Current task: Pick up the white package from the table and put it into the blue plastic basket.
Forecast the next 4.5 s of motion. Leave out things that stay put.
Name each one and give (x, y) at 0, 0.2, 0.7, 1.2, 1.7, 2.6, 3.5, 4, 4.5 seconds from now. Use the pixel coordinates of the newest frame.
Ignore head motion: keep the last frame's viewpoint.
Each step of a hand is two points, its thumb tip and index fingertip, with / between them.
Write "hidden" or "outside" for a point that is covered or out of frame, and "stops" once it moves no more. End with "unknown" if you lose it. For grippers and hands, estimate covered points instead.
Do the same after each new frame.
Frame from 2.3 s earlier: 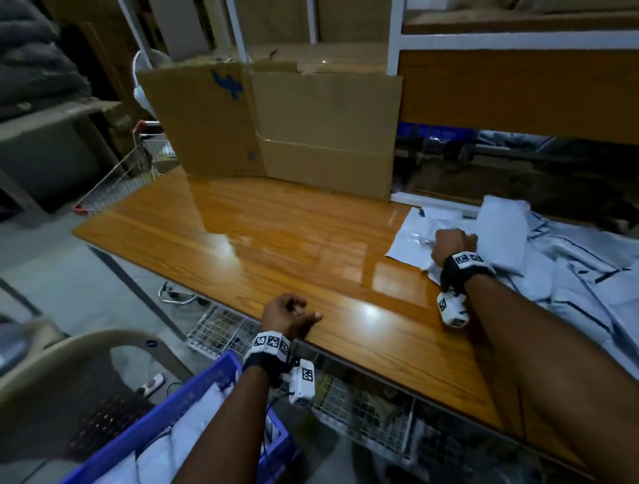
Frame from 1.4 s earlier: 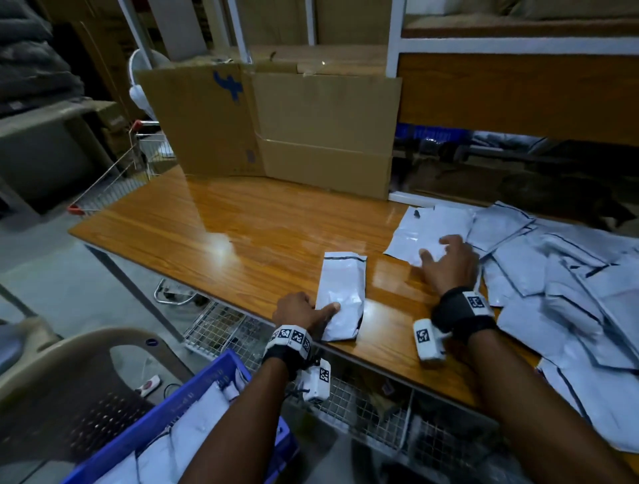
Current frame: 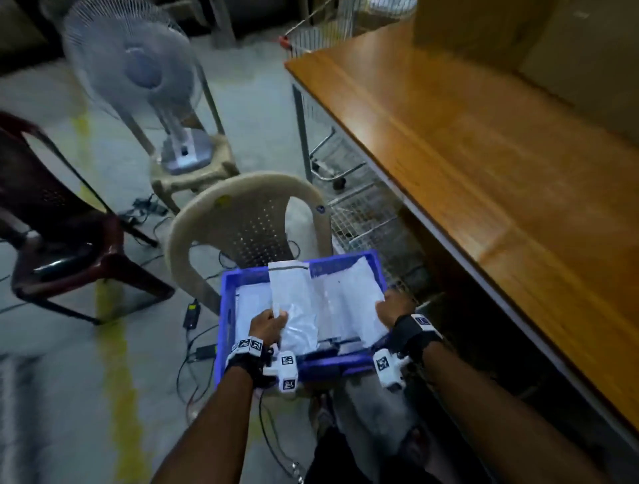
white package with black stripe: (294, 304) (299, 312) (294, 313) (298, 308) (311, 306) (291, 308) (253, 315) (251, 307) (251, 307)
left hand: (288, 313)/(284, 327) (294, 321)/(286, 332) (287, 319)/(280, 326) (297, 313)/(288, 325) (305, 311)/(297, 320) (280, 313)/(273, 323) (257, 331)/(255, 308) (292, 284)/(287, 281) (482, 238)/(474, 241)
right hand: (379, 302)/(383, 303) (369, 311)/(376, 310) (366, 316)/(366, 313) (342, 313)/(348, 285) (349, 304)/(360, 286) (302, 311)/(309, 312) (281, 312)/(276, 311) (332, 275)/(334, 271) (559, 260)/(556, 256)

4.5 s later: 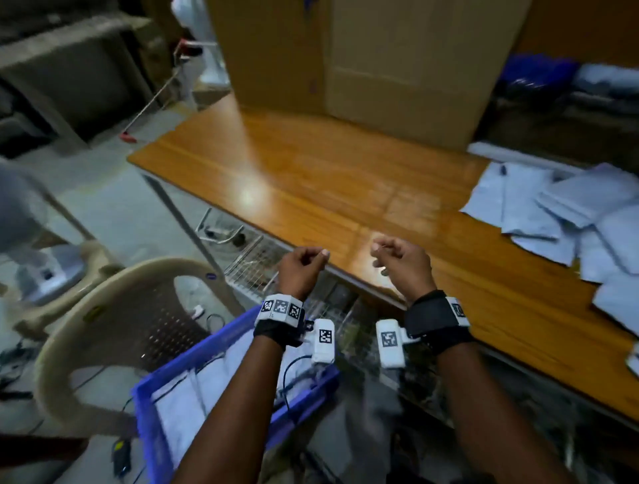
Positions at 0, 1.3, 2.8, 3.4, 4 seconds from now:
white package: (529, 202) (533, 196) (408, 255) (381, 245) (368, 255)
white package: (486, 196) (486, 196) (486, 196) (447, 232) (419, 256)
left hand: (326, 252)/(324, 256) (394, 250)/(381, 251) (389, 252)/(371, 260) (362, 243)/(348, 254) (350, 252)/(336, 265)
right hand: (375, 246)/(374, 244) (501, 228)/(501, 227) (443, 240)/(447, 219) (449, 265)/(447, 271) (413, 266)/(441, 255)

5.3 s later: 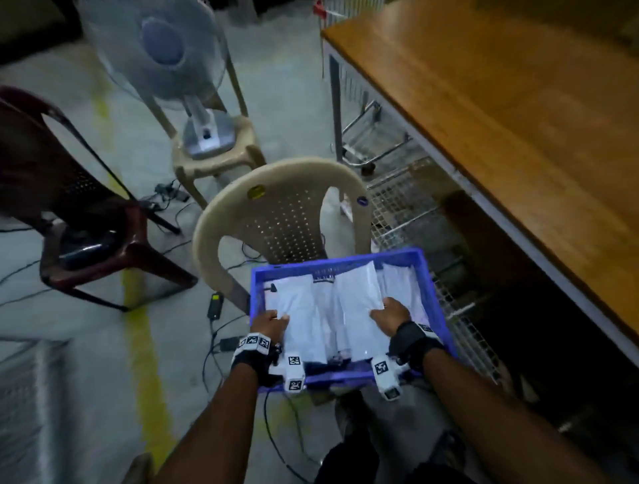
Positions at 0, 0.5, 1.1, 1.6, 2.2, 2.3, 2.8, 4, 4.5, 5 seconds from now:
white package: (301, 317) (312, 313) (316, 311) (331, 310) (331, 310) (331, 310) hidden hidden hidden hidden
left hand: (287, 316)/(281, 324) (304, 311)/(292, 307) (319, 326)/(310, 295) (337, 288)/(326, 282) (610, 264)/(589, 257) outside outside outside outside outside
right hand: (371, 312)/(376, 310) (361, 311)/(376, 301) (359, 329)/(354, 294) (378, 289)/(389, 278) outside outside outside outside outside outside

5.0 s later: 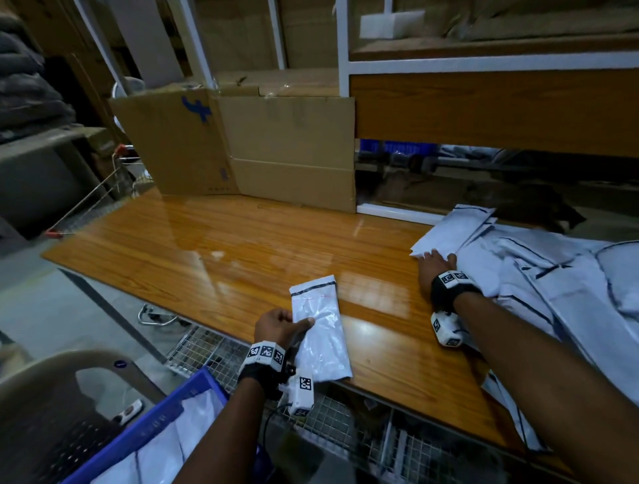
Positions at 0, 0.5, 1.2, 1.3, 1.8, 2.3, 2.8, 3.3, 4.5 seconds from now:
white package with black stripe: (319, 329) (280, 316) (278, 320) (277, 320) (279, 319) (242, 322) (118, 403) outside (152, 468)
white package with black stripe: (452, 232) (379, 264) (358, 274) (360, 274) (361, 270) (297, 276) (170, 357) (183, 427) (195, 430)
white package with black stripe: hidden (402, 267) (366, 308) stops
left hand: (313, 321)/(293, 327) (275, 307)/(255, 322) (275, 313)/(257, 323) (275, 313)/(258, 323) (275, 309)/(253, 323) (237, 311)/(226, 328) (124, 394)/(133, 394) outside (143, 468)/(129, 466)
right hand: (424, 273)/(417, 257) (374, 317)/(359, 315) (370, 284)/(370, 282) (368, 278)/(380, 269) (358, 284)/(379, 277) (300, 279)/(303, 273) (181, 362)/(183, 352) (191, 420)/(196, 418) (200, 438)/(213, 406)

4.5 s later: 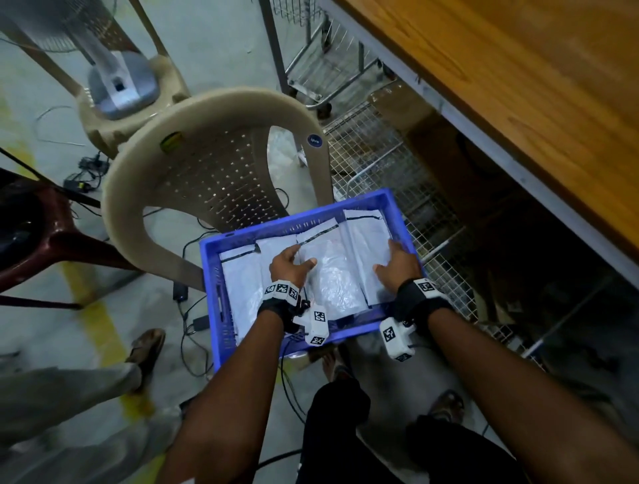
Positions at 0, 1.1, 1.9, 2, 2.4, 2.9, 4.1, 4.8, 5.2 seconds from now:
white package with black stripe: (330, 269) (344, 273) hidden hidden hidden hidden hidden hidden hidden
left hand: (316, 261)/(298, 250) (352, 236)/(340, 225) outside outside outside outside outside outside outside
right hand: (376, 265)/(392, 239) (389, 243)/(392, 224) outside outside outside outside outside outside outside

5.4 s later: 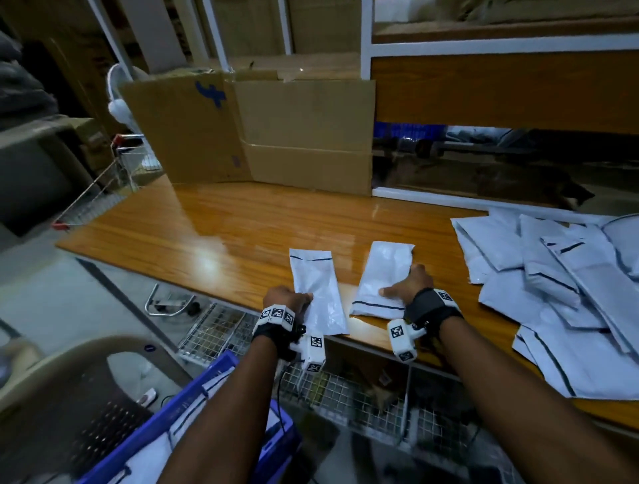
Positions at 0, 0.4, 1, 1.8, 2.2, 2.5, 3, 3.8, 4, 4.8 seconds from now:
white package with black stripe: (318, 291) (254, 311) (150, 420) outside (156, 480) (161, 478) (145, 470) hidden hidden hidden
white package with black stripe: (383, 279) (319, 287) (199, 370) (197, 443) (193, 443) (199, 442) (181, 436) hidden hidden hidden
left hand: (313, 293)/(297, 304) (251, 318)/(247, 331) (142, 432)/(146, 447) outside outside/(150, 462) outside/(162, 457) (161, 415)/(155, 412) (356, 297)/(349, 297) (390, 297)/(382, 298) (397, 287)/(393, 295)
right hand: (373, 291)/(404, 275) (321, 294)/(325, 293) (213, 376)/(214, 368) (204, 442)/(222, 423) (207, 456)/(185, 432) (213, 456)/(188, 440) (190, 397)/(190, 383) (426, 290)/(431, 286) (485, 297)/(490, 294) (535, 276)/(534, 275)

